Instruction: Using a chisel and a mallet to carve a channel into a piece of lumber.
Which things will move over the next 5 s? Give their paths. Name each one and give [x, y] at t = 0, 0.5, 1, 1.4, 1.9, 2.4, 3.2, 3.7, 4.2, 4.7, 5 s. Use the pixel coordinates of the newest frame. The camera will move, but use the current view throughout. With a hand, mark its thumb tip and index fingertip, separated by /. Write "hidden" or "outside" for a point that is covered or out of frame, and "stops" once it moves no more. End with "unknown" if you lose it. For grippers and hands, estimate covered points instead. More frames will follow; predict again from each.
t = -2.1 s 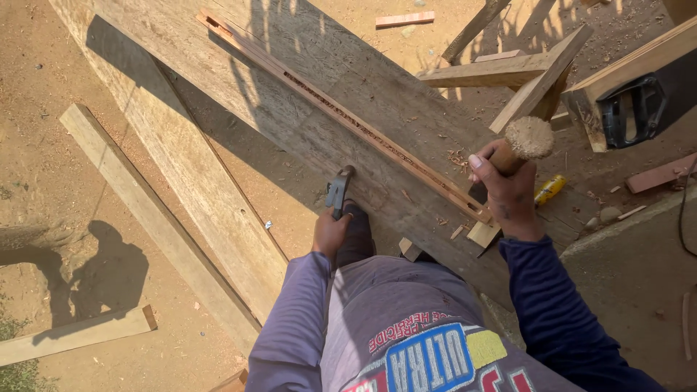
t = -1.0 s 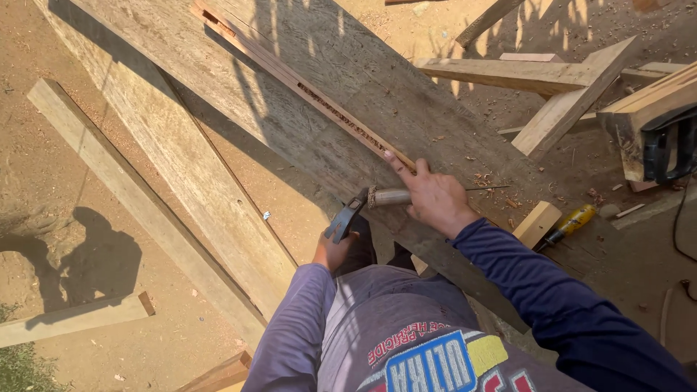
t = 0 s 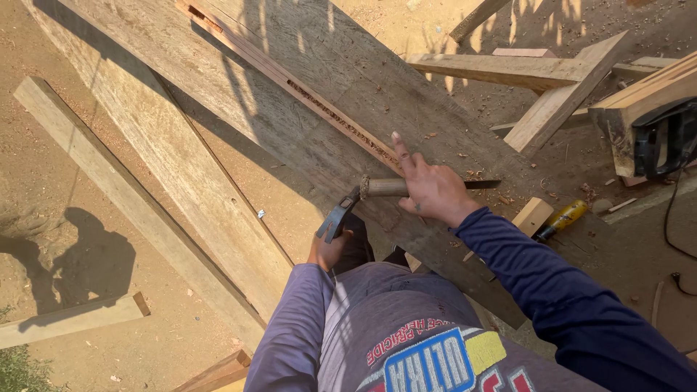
steel claw hammer: [338, 218] [335, 220] [338, 218] [339, 218] [340, 219] [339, 218] [342, 210] [355, 164] [351, 158] stops
wooden-handled chisel: [425, 186] [421, 190] [465, 120] [438, 128] [429, 128] [421, 131] [452, 116] [429, 133] [425, 136] [424, 135] [432, 139]
left hand: [350, 232]/[342, 232] [348, 232]/[341, 232] [349, 233]/[343, 231] [349, 233]/[344, 233] [350, 234]/[344, 235] [350, 234]/[343, 235] [352, 230]/[344, 228] [364, 179]/[349, 190] [361, 177]/[351, 188] stops
right hand: [404, 205]/[398, 137] [403, 207]/[380, 150] [423, 137]/[433, 129] [406, 133]/[417, 128] [397, 135]/[410, 129] [405, 152]/[407, 130] [431, 133]/[438, 107] [412, 151]/[418, 124] [408, 155]/[412, 127] [407, 155]/[412, 129] [413, 158]/[419, 133]

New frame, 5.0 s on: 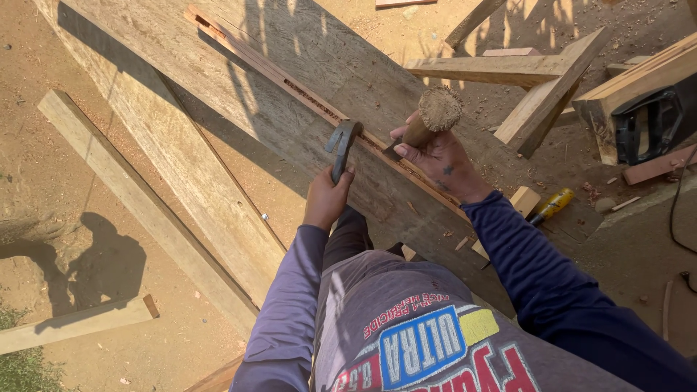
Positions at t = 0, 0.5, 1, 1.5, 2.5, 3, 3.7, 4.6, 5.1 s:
steel claw hammer: [343, 150] [343, 150] [342, 149] [342, 150] [388, 159] [392, 161] [386, 166] [375, 177] [375, 173]
wooden-handled chisel: [418, 130] [417, 130] [416, 133] [412, 139] [410, 146] [411, 150] stops
left hand: [352, 169]/[346, 182] [353, 168]/[346, 185] [353, 168]/[345, 182] [351, 169]/[345, 178] [368, 188]/[357, 171] [369, 190]/[358, 175] [367, 201]/[353, 183] [357, 203]/[343, 192] [353, 197]/[342, 190]
right hand: [401, 149]/[406, 125] [399, 150]/[403, 126] [395, 153]/[399, 131] [393, 157]/[395, 142] [393, 159]/[391, 145] stops

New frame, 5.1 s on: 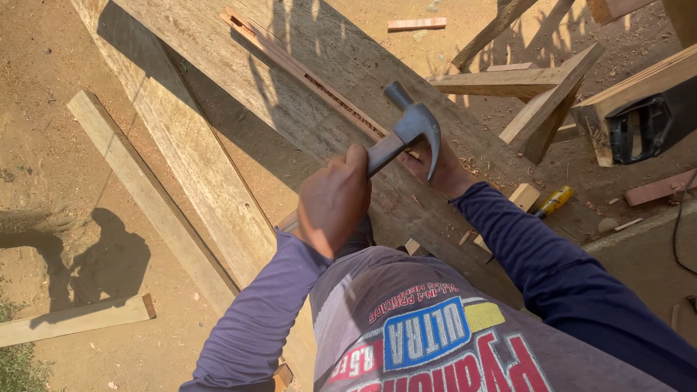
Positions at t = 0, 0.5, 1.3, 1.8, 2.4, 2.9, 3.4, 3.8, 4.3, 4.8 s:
steel claw hammer: [386, 149] [353, 155] [347, 160] [348, 160] [349, 163] [348, 164] [347, 164] [348, 164] [348, 163] [338, 100]
wooden-handled chisel: [415, 145] [426, 128] [458, 121] [455, 112] [434, 113] [431, 116] [426, 116] [422, 118] [406, 125] [403, 117]
left hand: [364, 172]/[354, 163] [354, 183]/[355, 184] [350, 185]/[354, 185] [353, 186]/[357, 186] [354, 189]/[358, 189] [353, 190]/[356, 190] [352, 192]/[355, 192] [352, 191]/[355, 190] [354, 187]/[353, 190] [337, 140]/[323, 133]
right hand: [400, 155]/[401, 140] [409, 144]/[412, 130] [436, 133]/[442, 118] [432, 123]/[436, 110] [411, 126]/[416, 112] [407, 130]/[414, 114] [403, 131]/[409, 117] [399, 133]/[404, 121] [388, 141]/[394, 125] [388, 139]/[387, 132]

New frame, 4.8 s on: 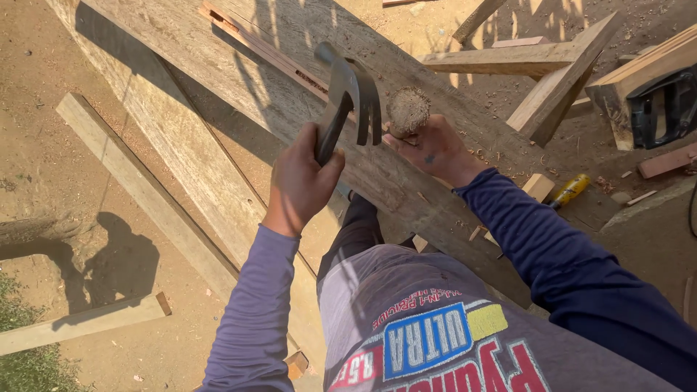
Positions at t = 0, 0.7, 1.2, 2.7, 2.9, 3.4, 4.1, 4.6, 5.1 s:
steel claw hammer: [337, 111] [379, 121] [375, 129] [375, 141] [371, 127] [371, 128] [338, 144] stops
wooden-handled chisel: [406, 118] [405, 120] [402, 122] [405, 130] [402, 126] [405, 124] [429, 92] [445, 94] [424, 95]
left hand: [339, 154]/[323, 146] [358, 159]/[344, 148] [354, 161]/[341, 152] [355, 166]/[343, 159] [357, 165]/[343, 156] [344, 157]/[334, 151] [343, 170]/[344, 170] stops
right hand: [391, 142]/[390, 134] [387, 140]/[386, 124] [386, 142]/[384, 125] [388, 144]/[390, 131] [383, 143]/[383, 122] [386, 143]/[389, 136] [409, 111]/[413, 100] [419, 109]/[423, 94] [401, 112]/[406, 92]

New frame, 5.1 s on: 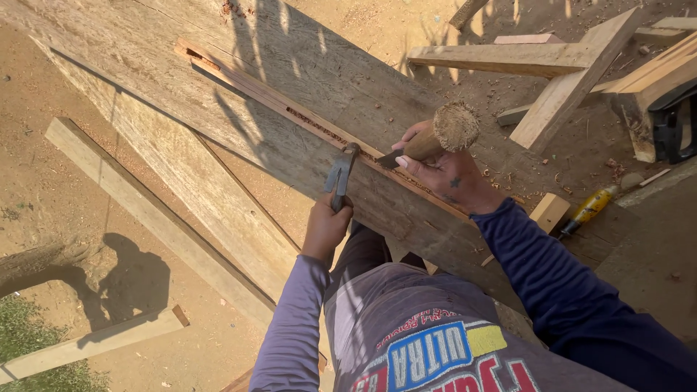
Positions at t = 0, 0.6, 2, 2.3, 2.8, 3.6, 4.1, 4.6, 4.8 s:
wooden-handled chisel: [426, 144] [420, 122] [425, 113] [425, 112] [419, 110] [420, 106] [421, 106] [418, 110] [414, 109]
right hand: [403, 162]/[406, 141] [397, 144]/[402, 127] [406, 131]/[407, 115] [406, 129]/[407, 115] [402, 129]/[402, 115] [402, 127]/[401, 114] [403, 126]/[403, 112] [399, 132]/[400, 116] [397, 133]/[399, 114]

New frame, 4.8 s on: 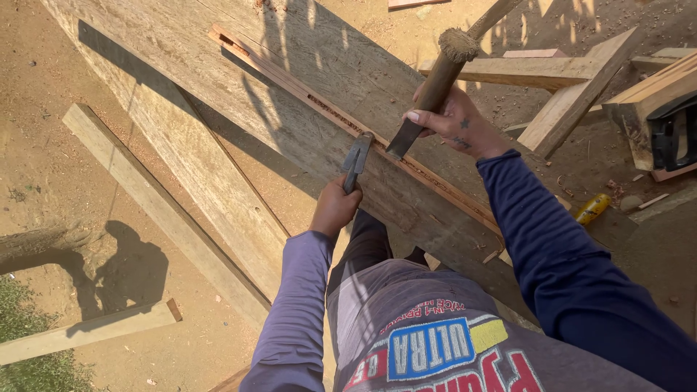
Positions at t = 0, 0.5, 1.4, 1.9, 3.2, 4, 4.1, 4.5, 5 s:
wooden-handled chisel: [431, 95] [436, 98] [433, 98] [432, 98] [421, 105] [430, 96] stops
right hand: [413, 115]/[416, 100] [418, 116]/[418, 103] [412, 118]/[415, 107] [411, 119]/[414, 106] [399, 129]/[405, 114] [409, 116]/[414, 104] [410, 114]/[416, 100] [412, 115]/[414, 102] [408, 120]/[412, 107]

